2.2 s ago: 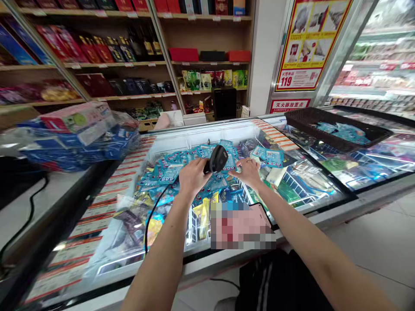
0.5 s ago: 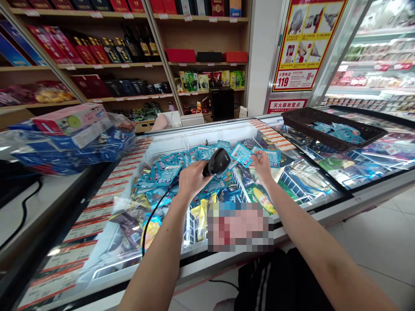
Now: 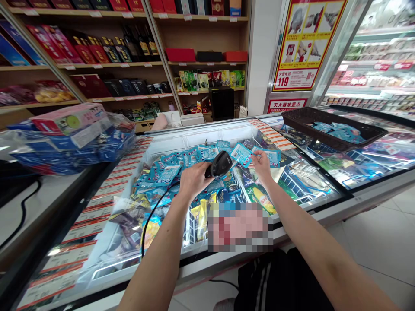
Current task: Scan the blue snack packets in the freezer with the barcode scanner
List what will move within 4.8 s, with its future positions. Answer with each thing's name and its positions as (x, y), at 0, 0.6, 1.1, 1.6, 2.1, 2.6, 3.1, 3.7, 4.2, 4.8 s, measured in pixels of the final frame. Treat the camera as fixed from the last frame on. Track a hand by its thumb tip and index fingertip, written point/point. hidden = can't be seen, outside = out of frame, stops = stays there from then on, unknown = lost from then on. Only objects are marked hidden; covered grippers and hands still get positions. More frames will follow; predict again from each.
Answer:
blue snack packet: (242, 155) (242, 155) (252, 156) (257, 156) (260, 156) stops
blue snack packet: hidden hidden hidden hidden hidden (230, 157) (235, 159) (241, 157) stops
right hand: (253, 156)/(255, 154) (252, 155)/(254, 154) (261, 154)/(260, 151) (259, 157)/(260, 152) (257, 161)/(253, 156) (242, 162)/(243, 157) (236, 164)/(243, 158) (248, 157)/(249, 152) (248, 158)/(251, 148) (249, 156)/(247, 151)

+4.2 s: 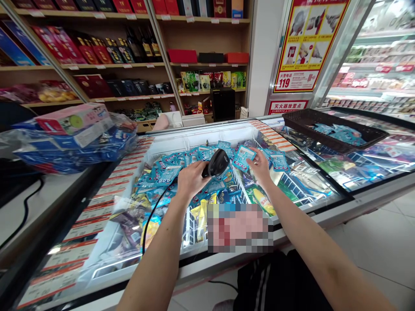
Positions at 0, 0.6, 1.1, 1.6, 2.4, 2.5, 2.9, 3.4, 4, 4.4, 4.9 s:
black barcode scanner: (217, 162) (220, 165) (221, 167) (223, 168) (224, 169) (223, 168) (221, 168) (217, 163) (210, 158) (209, 160) (213, 162)
blue snack packet: (244, 158) (243, 161) (244, 161) (246, 160) (246, 160) (246, 160) (259, 159) (265, 155) stops
blue snack packet: hidden hidden hidden hidden hidden hidden hidden hidden (223, 170) (223, 171) (237, 158)
left hand: (210, 173)/(209, 165) (212, 175)/(212, 167) (212, 177)/(214, 168) (214, 178)/(216, 169) (214, 178)/(216, 170) (213, 178)/(215, 169) (212, 177)/(214, 168) (210, 174)/(208, 166) (203, 170)/(201, 162) (203, 172)/(201, 163) (206, 173)/(205, 165)
right hand: (248, 159)/(252, 149) (250, 157)/(247, 152) (252, 157)/(250, 151) (252, 157)/(251, 151) (252, 157)/(251, 151) (253, 156)/(253, 150) (263, 157)/(264, 154) (260, 158)/(266, 154) (245, 161)/(244, 160) (223, 173)/(229, 165) (238, 161)/(243, 151)

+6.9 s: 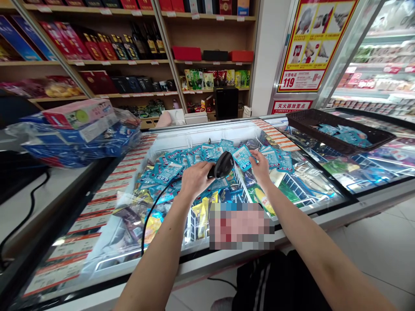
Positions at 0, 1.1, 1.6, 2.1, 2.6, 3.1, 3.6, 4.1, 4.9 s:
black barcode scanner: (222, 165) (221, 164) (215, 161) (211, 157) (208, 155) (209, 156) (214, 160) (215, 161) (218, 163)
blue snack packet: (243, 158) (247, 155) (255, 158) (263, 158) (259, 158) (259, 158) hidden hidden hidden
blue snack packet: hidden hidden hidden (227, 150) (227, 150) (226, 152) (242, 164) (243, 164) (240, 159)
left hand: (214, 174)/(215, 166) (212, 173)/(212, 165) (207, 171)/(207, 163) (204, 169)/(203, 161) (202, 168)/(200, 160) (203, 169)/(200, 160) (207, 170)/(206, 163) (209, 171)/(208, 163) (211, 173)/(211, 166)
right hand: (251, 157)/(250, 152) (256, 156)/(255, 150) (249, 162)/(251, 157) (254, 161)/(251, 162) (236, 159)/(232, 156) (231, 157)/(232, 152) (244, 160)/(248, 150) (241, 167)/(243, 157) (243, 162)/(245, 149)

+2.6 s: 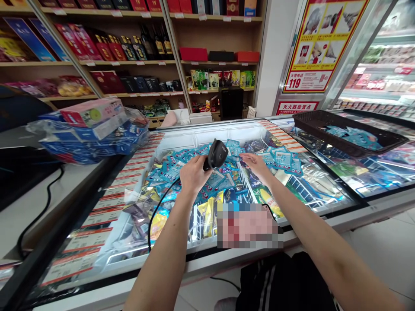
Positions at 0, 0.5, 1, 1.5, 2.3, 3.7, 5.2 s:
black barcode scanner: (217, 155) (217, 155) (221, 159) (223, 160) (226, 163) (227, 164) (231, 165)
blue snack packet: (234, 149) (234, 152) (249, 164) (250, 164) (247, 159) (247, 158) (251, 156)
left hand: (210, 167)/(209, 158) (211, 167)/(208, 159) (215, 169)/(214, 162) (217, 170)/(216, 162) (219, 172)/(218, 165) (219, 174)/(220, 166) (221, 174)/(222, 166)
right hand: (243, 158)/(239, 156) (239, 156)/(239, 152) (252, 160)/(255, 150) (248, 167)/(250, 157) (251, 162)/(252, 149) (251, 160)/(253, 148) (254, 159)/(258, 147)

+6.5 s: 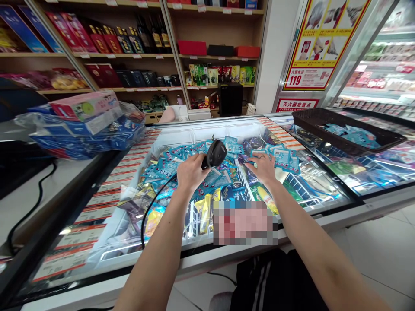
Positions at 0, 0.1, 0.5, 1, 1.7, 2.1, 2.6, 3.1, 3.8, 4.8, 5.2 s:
black barcode scanner: (215, 154) (215, 154) (212, 153) (211, 153) (217, 156) (220, 159) (223, 160) (226, 161) (227, 162) (224, 161) (221, 159)
blue snack packet: (259, 156) (262, 156) (271, 152) (272, 152) (272, 152) (272, 152) (272, 152) (272, 152) (272, 152) hidden hidden
blue snack packet: hidden hidden (233, 148) (232, 148) (243, 154) (250, 151) (251, 150) (251, 150) (251, 150) (257, 150) (259, 152)
left hand: (210, 166)/(207, 158) (209, 166)/(207, 158) (207, 165)/(204, 157) (205, 165)/(203, 157) (210, 167)/(208, 160) (214, 168)/(212, 161) (216, 170)/(215, 163) (217, 171)/(218, 163) (217, 172)/(218, 163) (215, 171)/(215, 163) (214, 169)/(213, 162)
right hand: (250, 161)/(250, 158) (253, 161)/(251, 159) (262, 157)/(261, 157) (238, 161)/(238, 153) (245, 160)/(251, 152) (250, 158)/(256, 150) (255, 156)/(256, 150) (254, 156)/(256, 150) (254, 156)/(256, 151) (260, 155)/(266, 146) (252, 160)/(252, 155)

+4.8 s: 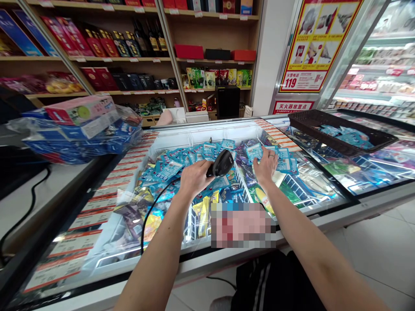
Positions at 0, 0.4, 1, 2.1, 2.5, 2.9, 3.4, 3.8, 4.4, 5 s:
black barcode scanner: (222, 163) (219, 162) (209, 157) (208, 157) (211, 159) (211, 159) (212, 159) (218, 162) (221, 164) (222, 164)
blue snack packet: hidden hidden (227, 145) (227, 145) (228, 153) (231, 158) (238, 157) (243, 151) stops
left hand: (213, 174)/(213, 166) (212, 172)/(211, 164) (204, 169)/(201, 160) (202, 169)/(200, 160) (205, 169)/(202, 162) (205, 170)/(203, 163) (206, 169)/(204, 162) (210, 172)/(209, 165) (212, 174)/(212, 167) (213, 174)/(212, 167)
right hand: (257, 157)/(263, 148) (249, 162)/(249, 157) (254, 159)/(253, 153) (226, 153)/(228, 147) (226, 160)/(227, 157) (235, 159)/(237, 153) (239, 157)/(244, 155) (248, 158)/(250, 157) stops

